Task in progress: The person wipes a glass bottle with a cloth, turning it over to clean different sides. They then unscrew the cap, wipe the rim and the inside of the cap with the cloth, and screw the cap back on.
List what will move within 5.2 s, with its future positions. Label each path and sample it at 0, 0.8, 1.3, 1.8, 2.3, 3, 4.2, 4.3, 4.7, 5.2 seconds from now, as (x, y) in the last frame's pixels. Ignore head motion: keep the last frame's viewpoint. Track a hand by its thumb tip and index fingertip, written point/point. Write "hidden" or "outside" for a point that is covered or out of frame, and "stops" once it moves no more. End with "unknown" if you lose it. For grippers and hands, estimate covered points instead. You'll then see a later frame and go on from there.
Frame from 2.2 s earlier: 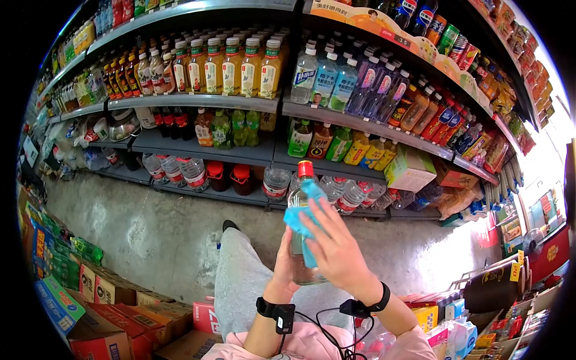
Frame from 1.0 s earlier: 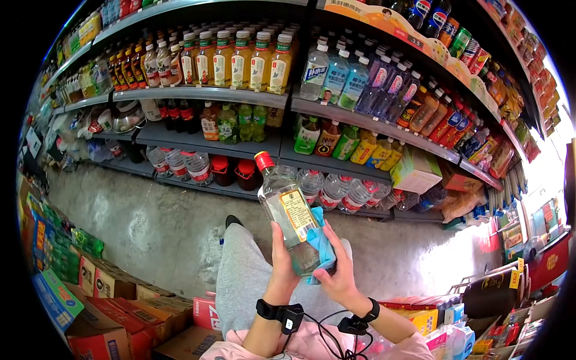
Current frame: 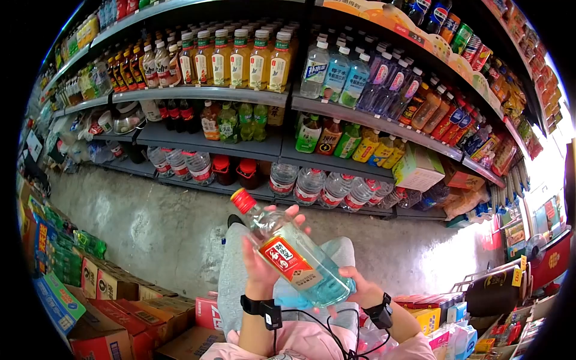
clear glass liquor bottle with red cap: (292, 256) (292, 251) (308, 258) (294, 249) (294, 253) (304, 259) (298, 254) (302, 253) (315, 254) (303, 252)
light blue cloth: (315, 290) (354, 241) (310, 240) (283, 261) (317, 265) (285, 238) (326, 296) (319, 288) (295, 279) (301, 304)
left hand: (246, 233)/(275, 202) (248, 218)/(276, 206) (277, 223)/(304, 212) (267, 219)/(292, 211) (263, 217)/(289, 209) (273, 228)/(297, 215) (264, 220)/(288, 211) (273, 221)/(297, 214) (287, 222)/(305, 220) (268, 217)/(290, 212)
right hand: (341, 266)/(308, 279) (352, 255)/(352, 223) (310, 246)/(311, 212) (285, 287)/(281, 248) (325, 281)/(319, 260) (290, 252)/(281, 228) (336, 311)/(323, 295) (332, 302)/(320, 280) (307, 299)/(291, 279) (318, 318)/(300, 305)

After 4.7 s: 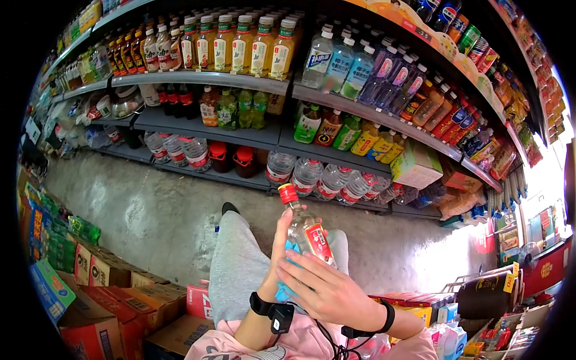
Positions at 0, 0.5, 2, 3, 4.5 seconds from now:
clear glass liquor bottle with red cap: (310, 245) (297, 243) (283, 243) (270, 239) (253, 234)
light blue cloth: (288, 270) (293, 296) (320, 243) (320, 271) (316, 257)
left hand: (282, 211)/(301, 209) (263, 205)/(286, 200) (236, 210)/(259, 198) (215, 224)/(231, 202) (201, 230)/(211, 206)
right hand: (300, 291)/(284, 270) (311, 311)/(293, 297) (326, 232)/(310, 236) (313, 289)/(314, 259) (305, 274)/(303, 264)

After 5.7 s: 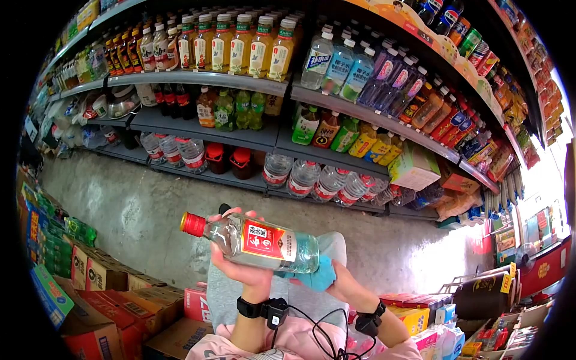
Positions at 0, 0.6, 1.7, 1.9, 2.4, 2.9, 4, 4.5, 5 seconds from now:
clear glass liquor bottle with red cap: (261, 242) (256, 243) (264, 244) (269, 243) (266, 243) (287, 249) (285, 251) (293, 254) (285, 254)
light blue cloth: (315, 273) (321, 281) (350, 226) (336, 237) (359, 245) (370, 220) (324, 268) (328, 270) (330, 270)
left hand: (208, 241)/(219, 212) (204, 243)/(212, 214) (213, 237)/(226, 210) (218, 237)/(232, 209) (216, 233)/(231, 208) (241, 230)/(260, 208) (249, 237)/(271, 215) (258, 240)/(284, 218) (242, 238)/(269, 212)
right hand: (317, 255)/(301, 261) (333, 271)/(328, 287) (369, 220)/(359, 202) (351, 235)/(348, 208) (382, 222)/(370, 222) (425, 247)/(416, 200) (320, 287)/(315, 238) (326, 292)/(309, 265) (319, 277)/(313, 260)

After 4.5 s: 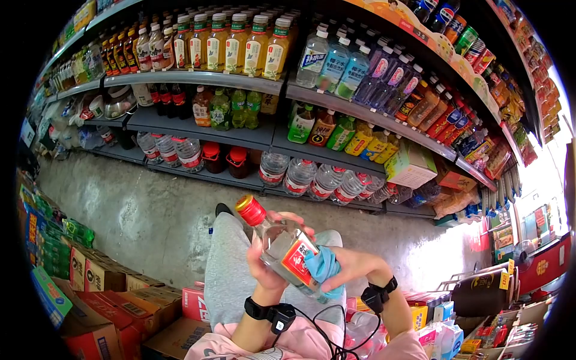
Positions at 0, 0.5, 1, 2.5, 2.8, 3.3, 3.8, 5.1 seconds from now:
clear glass liquor bottle with red cap: (288, 252) (280, 252) (280, 256) (277, 257) (280, 259) (299, 248) (313, 245) (356, 256)
light blue cloth: (324, 268) (325, 268) (327, 266) (325, 252) (323, 250) (334, 258) (341, 257) (394, 255)
left hand: (252, 238)/(278, 216) (237, 236)/(264, 211) (235, 243)/(264, 219) (235, 263)/(259, 231) (242, 271)/(262, 229) (315, 297)/(288, 201) (329, 286)/(322, 229) (352, 285)/(337, 230)
right hand: (322, 290)/(304, 263) (315, 275)/(308, 258) (321, 286)/(306, 258) (324, 266)/(313, 249) (328, 256)/(302, 249) (338, 247)/(310, 240) (321, 262)/(313, 237) (356, 303)/(377, 195)

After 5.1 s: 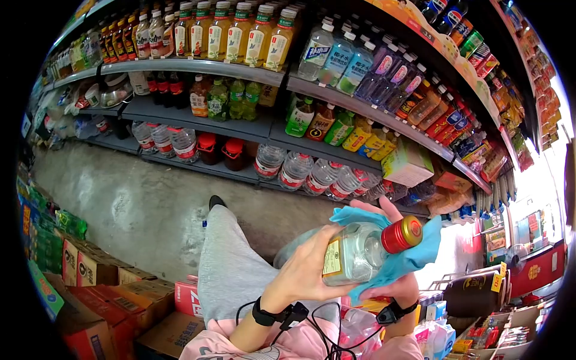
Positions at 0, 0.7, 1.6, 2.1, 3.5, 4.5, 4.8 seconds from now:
clear glass liquor bottle with red cap: (358, 254) (359, 255) (354, 263) (351, 264) (347, 250) stops
light blue cloth: (400, 254) (406, 251) (397, 247) (398, 239) (383, 237) (361, 236) (363, 239)
left hand: (353, 283)/(340, 227) (354, 283)/(347, 227) (347, 302)/(349, 264) (348, 296)/(351, 250) (348, 291)/(343, 232) (349, 284)/(345, 241) (348, 281)/(346, 231)
right hand: (362, 302)/(384, 192) (372, 252)/(399, 190) (362, 295)/(350, 225) (360, 262)/(358, 215) (407, 216)/(371, 196) (362, 254)/(341, 192) (358, 235)/(351, 214)

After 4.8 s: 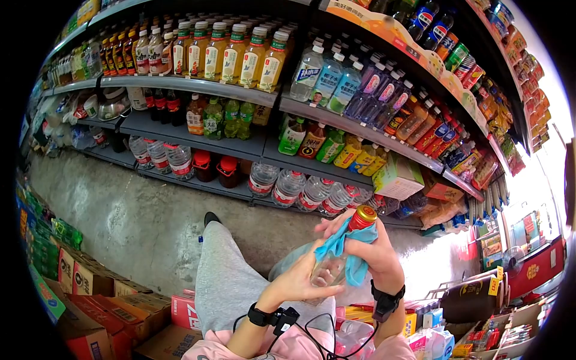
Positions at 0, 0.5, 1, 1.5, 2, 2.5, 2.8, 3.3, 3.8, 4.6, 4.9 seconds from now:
clear glass liquor bottle with red cap: (334, 262) (328, 264) (317, 248) (314, 246) (318, 246) (308, 237) (310, 239) (324, 251) (323, 250) (319, 249) (317, 241)
light blue cloth: (349, 249) (352, 246) (336, 263) (310, 260) (314, 251) (296, 273) (311, 271) (353, 237) (341, 247) (311, 242) (295, 261)
left hand: (339, 289)/(335, 244) (331, 297)/(338, 254) (324, 285)/(322, 243) (284, 246)/(318, 245) (281, 242)/(315, 234) (280, 239)/(315, 234) (284, 240)/(316, 234) (302, 252)/(321, 235) (303, 249)/(323, 238) (317, 256)/(316, 224) (312, 266)/(308, 242)
right hand: (345, 245)/(338, 227) (343, 248)/(337, 220) (325, 276)/(343, 223) (306, 289)/(313, 241) (313, 271)/(321, 225) (300, 296)/(298, 259) (308, 289)/(322, 248) (353, 225)/(351, 198) (340, 240)/(346, 209) (314, 263)/(319, 215) (301, 286)/(299, 249)

